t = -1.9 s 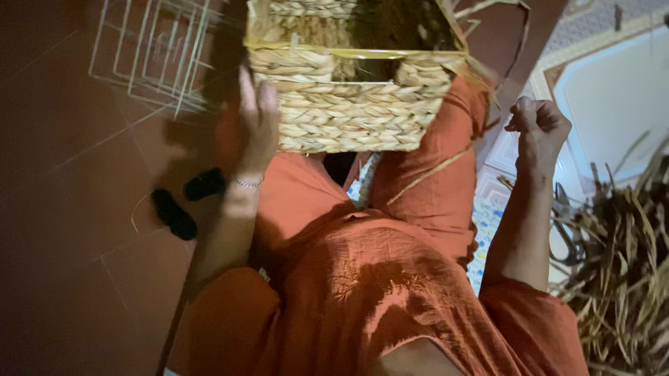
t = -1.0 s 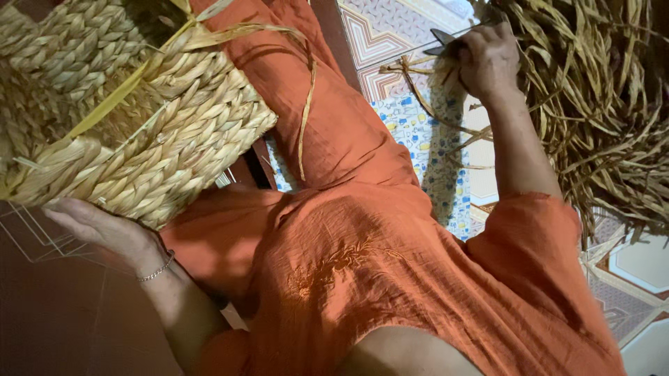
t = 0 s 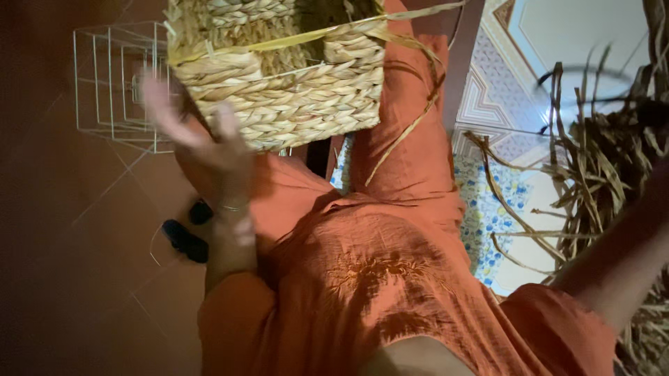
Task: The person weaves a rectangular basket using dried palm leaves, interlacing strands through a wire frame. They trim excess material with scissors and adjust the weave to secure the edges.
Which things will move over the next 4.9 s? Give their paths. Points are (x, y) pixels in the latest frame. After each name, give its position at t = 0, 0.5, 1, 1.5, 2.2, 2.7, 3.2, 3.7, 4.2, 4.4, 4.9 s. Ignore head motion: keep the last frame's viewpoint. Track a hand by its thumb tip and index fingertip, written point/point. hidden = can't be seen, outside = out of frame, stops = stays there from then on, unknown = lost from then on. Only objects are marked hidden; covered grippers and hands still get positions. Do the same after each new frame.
rectangular woven basket: (277, 68) (277, 68) (277, 68) (266, 37) (263, 31) (256, 21) (255, 20) (234, 15) (203, 6) (191, 8) (211, 11)
large black metal scissors: (612, 99) (400, 106) (389, 95) (414, 50) (393, 25) (404, 22) (404, 56) (309, 83) (223, 54) (216, 53) (225, 55)
left hand: (247, 106)/(215, 78) (376, 125)/(386, 125) (401, 147)/(394, 110) (311, 112)/(305, 91) (313, 111)/(309, 89) (308, 108)/(304, 89) (207, 49)/(211, 22) (192, 35)/(195, 9) (192, 54)/(188, 27) (193, 45)/(180, 25) (201, 26)/(192, 17)
right hand: (630, 130)/(642, 126) (420, 96)/(442, 68) (398, 131)/(416, 84) (413, 81)/(432, 20) (401, 53)/(416, 7) (415, 40)/(424, 7) (412, 88)/(424, 44) (339, 99)/(320, 57) (285, 82)/(239, 35) (281, 85)/(237, 38) (306, 75)/(243, 34)

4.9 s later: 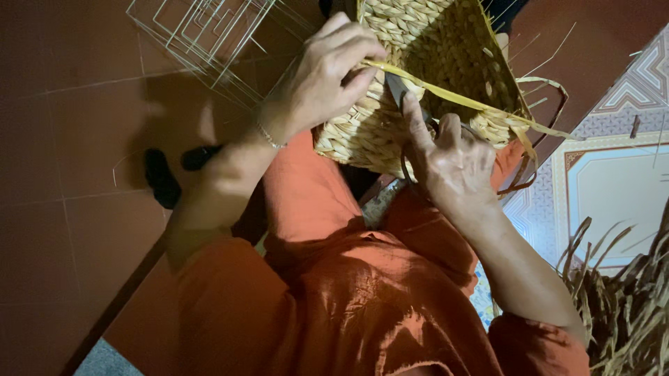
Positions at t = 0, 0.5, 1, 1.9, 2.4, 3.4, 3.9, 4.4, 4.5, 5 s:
rectangular woven basket: (423, 84) (423, 94) (425, 97) (418, 92) (418, 93) (425, 125) (405, 109) (405, 102) (398, 100) (380, 84)
large black metal scissors: (408, 117) (422, 169) (415, 155) (407, 149) (407, 149) (514, 224) (510, 225) (491, 207) (495, 216) (522, 240)
left hand: (378, 66)/(380, 59) (382, 63)/(391, 51) (363, 120)/(354, 117) (359, 120)/(356, 120) (361, 119)/(357, 120) (337, 113)/(342, 111) (482, 127)/(490, 116) (495, 119)/(488, 114) (478, 126)/(466, 118) (456, 91)/(432, 98)
right hand: (426, 148)/(409, 95) (409, 185)/(423, 144) (413, 164)/(405, 148) (397, 165)/(405, 136) (393, 158)/(402, 132) (521, 239)/(500, 205) (493, 229)/(501, 212) (469, 213)/(497, 195) (477, 216)/(499, 201) (514, 232)/(525, 217)

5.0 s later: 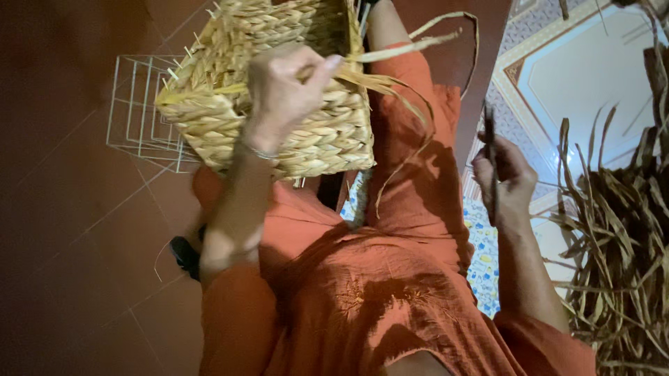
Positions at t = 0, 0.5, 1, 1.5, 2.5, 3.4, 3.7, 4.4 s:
rectangular woven basket: (274, 89) (272, 80) (360, 64) (354, 83) (344, 90) (360, 90) (366, 89) (387, 74)
large black metal scissors: (491, 162) (512, 118) (587, 77) (485, 200) (514, 160) (549, 111) (526, 102) (576, 118)
left hand: (330, 60)/(319, 76) (121, 57)/(141, 91) outside outside (179, 17)/(202, 2) (202, 9)/(209, 5) (209, 3)/outside outside
right hand: (478, 158)/(484, 138) (506, 118)/(502, 103) (571, 75)/(574, 60) (460, 191)/(488, 170) (483, 183)/(518, 143) (520, 141)/(540, 87) (502, 134)/(522, 74) (548, 136)/(571, 94)

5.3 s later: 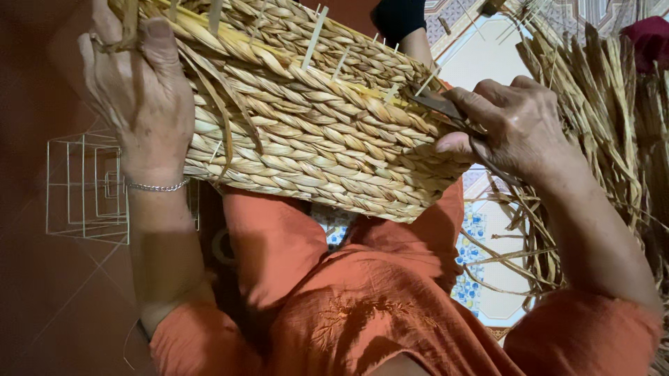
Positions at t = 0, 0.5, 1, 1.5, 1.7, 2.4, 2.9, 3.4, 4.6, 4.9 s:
rectangular woven basket: (308, 110) (311, 108) (312, 101) (312, 101) (314, 99) (314, 95) (304, 90) (303, 85) (295, 80) (293, 78)
large black metal scissors: (460, 117) (464, 117) (415, 79) (413, 75) (414, 60) (400, 49) (354, 14) (371, 15) outside outside
left hand: (154, 39)/outside (164, 39)/outside (175, 36)/outside (181, 36)/outside (178, 34)/outside (161, 23)/outside (169, 24)/outside (167, 15)/outside (164, 3)/outside (166, 2)/outside
right hand: (437, 149)/(455, 101) (447, 134)/(469, 109) (393, 115)/(411, 58) (393, 103)/(419, 62) (391, 98)/(411, 47) (377, 76)/(404, 38) (326, 50)/outside (347, 45)/(389, 16) (281, 10)/outside outside

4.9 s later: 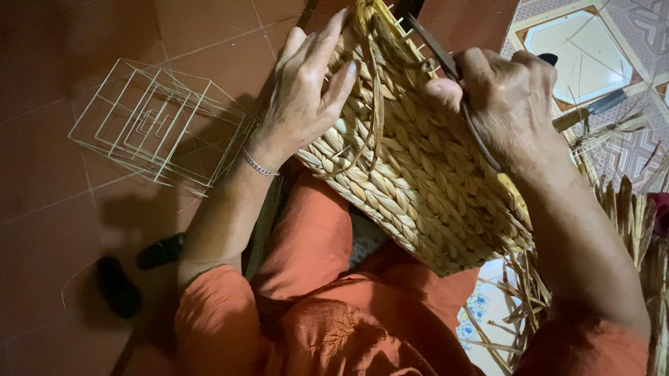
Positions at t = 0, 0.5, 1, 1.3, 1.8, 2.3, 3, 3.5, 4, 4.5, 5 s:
rectangular woven basket: (413, 151) (414, 155) (420, 149) (417, 146) (413, 143) (415, 144) (416, 146) (410, 167) (383, 172) (375, 178) (374, 185)
large black metal scissors: (456, 75) (575, 111) (478, 70) (502, 62) (486, 58) (470, 52) (498, 38) (594, 240) (518, 272) (526, 222) (540, 239)
left hand: (352, 63)/(339, 5) (355, 63)/(339, 12) (367, 52)/outside (370, 60)/outside (374, 57)/outside (368, 68)/(357, 3) (362, 76)/(356, 17) (341, 76)/(345, 53) (286, 94)/(288, 59) (255, 151)/(244, 127) (266, 157)/(254, 133)
right hand: (431, 89)/(472, 80) (561, 110)/(561, 104) (470, 97)/(493, 52) (528, 51)/(584, 12) (463, 91)/(509, 28) (439, 102)/(488, 19) (471, 84)/(516, 52) (585, 238)/(572, 246) (505, 254)/(522, 245) (507, 206)/(521, 195) (529, 225)/(530, 219)

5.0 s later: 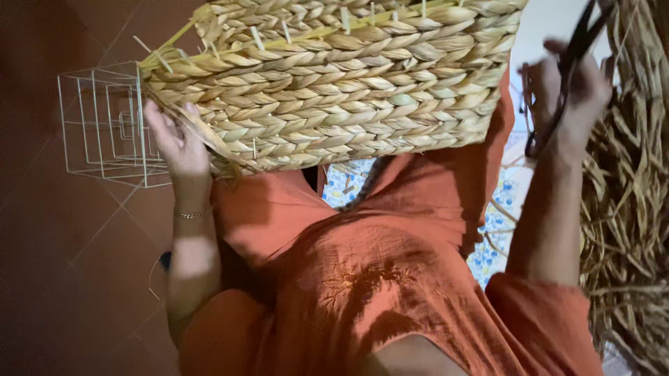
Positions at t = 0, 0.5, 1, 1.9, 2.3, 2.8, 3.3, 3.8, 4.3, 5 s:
rectangular woven basket: (334, 89) (332, 77) (334, 83) (335, 77) (334, 75) (340, 78) (354, 76) (351, 72) stops
large black metal scissors: (567, 68) (555, 115) (471, 131) (407, 106) (475, 123) (524, 121) (484, 102) (466, 102) (474, 93) (470, 89)
left hand: (190, 111)/(163, 89) (330, 112)/(330, 87) (364, 94)/(366, 85) (346, 91)/(344, 91) (369, 120)/(374, 119) (454, 62)/(472, 46) (439, 37)/(435, 39) (454, 57)/(449, 53) (453, 57)/(447, 53) (453, 53)/(449, 46)
right hand: (546, 56)/(549, 45) (540, 130)/(556, 104) (449, 154)/(470, 109) (398, 132)/(398, 77) (450, 141)/(473, 88) (492, 139)/(534, 95) (461, 131)/(487, 79) (448, 125)/(469, 69) (441, 125)/(473, 66) (438, 117)/(473, 60)

